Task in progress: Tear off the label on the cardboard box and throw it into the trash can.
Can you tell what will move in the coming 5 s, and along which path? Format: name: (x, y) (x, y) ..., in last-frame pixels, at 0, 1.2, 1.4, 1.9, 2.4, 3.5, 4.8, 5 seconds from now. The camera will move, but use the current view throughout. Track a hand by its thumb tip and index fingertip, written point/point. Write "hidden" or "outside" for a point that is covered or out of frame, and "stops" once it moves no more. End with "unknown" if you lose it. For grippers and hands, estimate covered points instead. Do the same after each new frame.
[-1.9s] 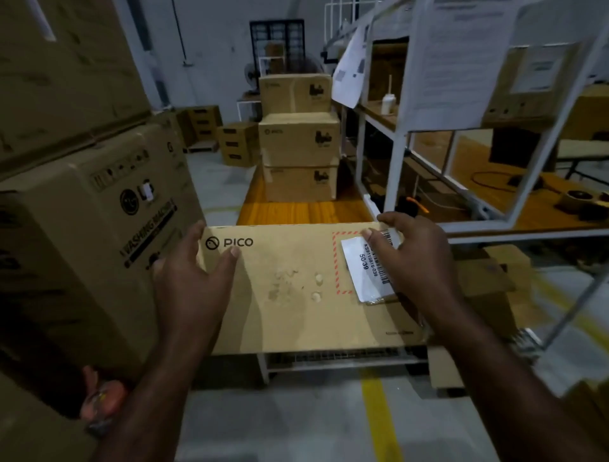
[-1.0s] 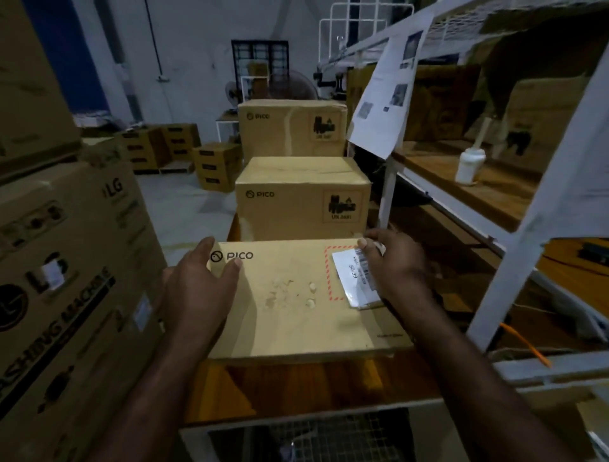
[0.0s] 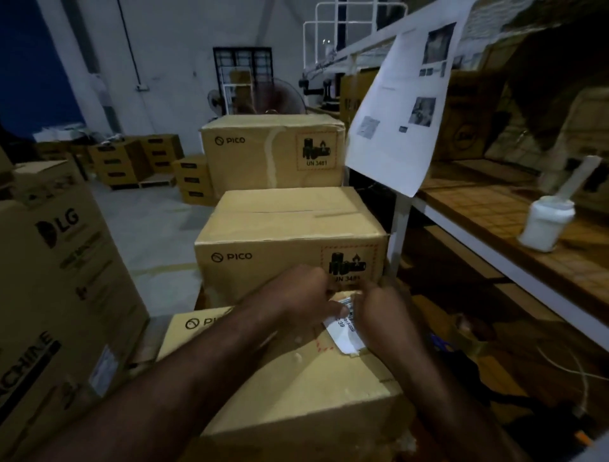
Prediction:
white barcode label: (346, 326) (348, 322) (350, 326) (352, 330) (352, 328) (358, 325) stops
left hand: (344, 307)/(328, 304) (344, 294)/(342, 299) (341, 311)/(349, 286) (345, 323)/(347, 317) (348, 339)/(345, 322) (346, 325)/(355, 317) (353, 324)/(361, 313) (351, 326)/(361, 310)
right hand: (357, 297)/(357, 292) (340, 301)/(348, 300) (346, 307)/(346, 296) (350, 322)/(355, 308) (359, 325)/(352, 312) (371, 327)/(372, 314) (361, 330)/(367, 303) (354, 327)/(355, 313)

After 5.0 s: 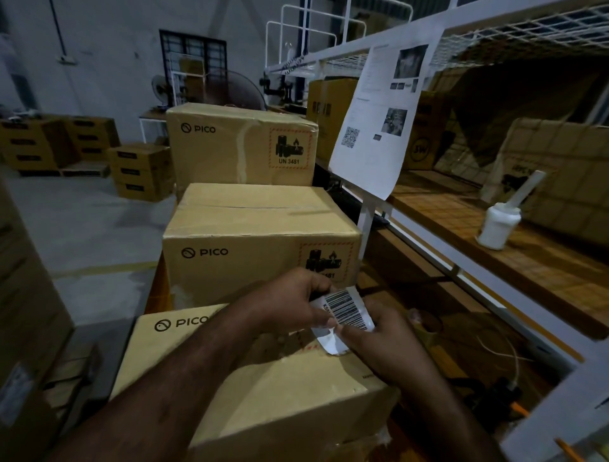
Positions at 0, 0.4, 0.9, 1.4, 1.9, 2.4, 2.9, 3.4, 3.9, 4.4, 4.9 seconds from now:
white barcode label: (342, 318) (339, 321) (344, 322) (341, 322) (344, 321) (345, 326) (351, 327) (358, 322) (363, 292) (320, 261) (323, 262)
left hand: (333, 320)/(342, 305) (328, 328)/(333, 302) (329, 333)/(334, 321) (330, 330)/(331, 313) (330, 338)/(335, 325) (330, 341)/(333, 326) (335, 348)/(341, 329) (335, 345)/(344, 328) (336, 298)/(332, 297) (310, 275)/(320, 271) (313, 276)/(322, 273)
right hand: (335, 322)/(335, 308) (340, 323)/(338, 318) (349, 329)/(348, 305) (345, 332)/(344, 315) (347, 331)/(355, 303) (348, 336)/(351, 326) (353, 336)/(358, 332) (354, 331)/(361, 323) (365, 312)/(370, 284) (324, 308)/(333, 313) (309, 326)/(306, 311)

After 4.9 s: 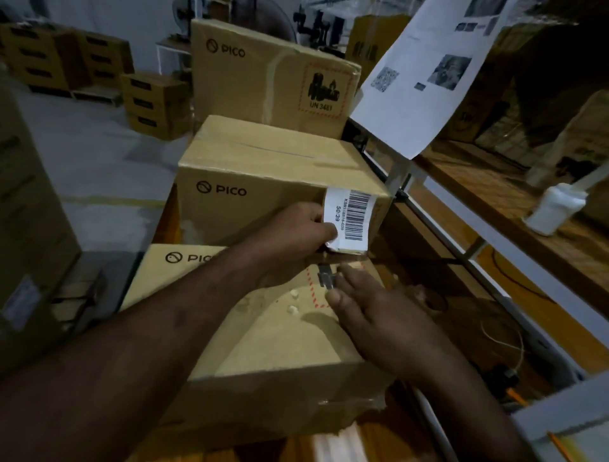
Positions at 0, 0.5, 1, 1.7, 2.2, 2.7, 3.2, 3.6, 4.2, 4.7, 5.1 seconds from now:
PICO cardboard box: (266, 343) (266, 343) (266, 343) (266, 343) (266, 343) (266, 343) (266, 343) (276, 341) hidden (505, 45) (375, 85)
white barcode label: (347, 220) (350, 223) (350, 224) (354, 228) (357, 232) (358, 232) (362, 225) (184, 239) hidden outside (219, 8)
left hand: (333, 234)/(344, 232) (333, 238)/(344, 234) (333, 238)/(343, 233) (340, 242)/(347, 241) (344, 243)/(352, 236) (346, 247)/(355, 237) (345, 240)/(356, 232) (179, 257)/(184, 250) unknown
right hand: (328, 282)/(323, 268) (316, 312)/(331, 270) (326, 301)/(333, 273) (301, 330)/(309, 286) (327, 345)/(337, 316) (323, 359)/(338, 325) (354, 306)/(352, 304) (354, 311)/(363, 283) outside (526, 110)/outside (427, 150)/(466, 92)

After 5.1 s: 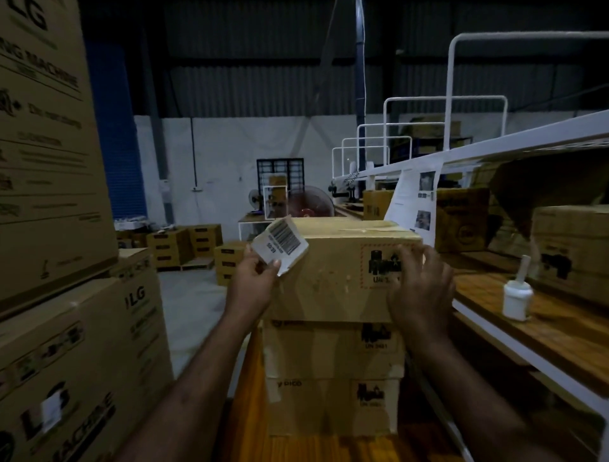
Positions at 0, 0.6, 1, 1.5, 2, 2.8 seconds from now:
PICO cardboard box: (335, 271) (313, 276) (313, 276) (313, 276) hidden hidden
white barcode label: (280, 245) (296, 282) (256, 311) (160, 407) outside hidden
left hand: (275, 259)/(272, 251) (288, 298)/(292, 295) (253, 331)/(255, 332) (138, 426)/(134, 434) outside unknown
right hand: (396, 280)/(403, 248) (330, 295)/(334, 286) (281, 305)/(280, 305) (194, 399)/(195, 400) outside unknown

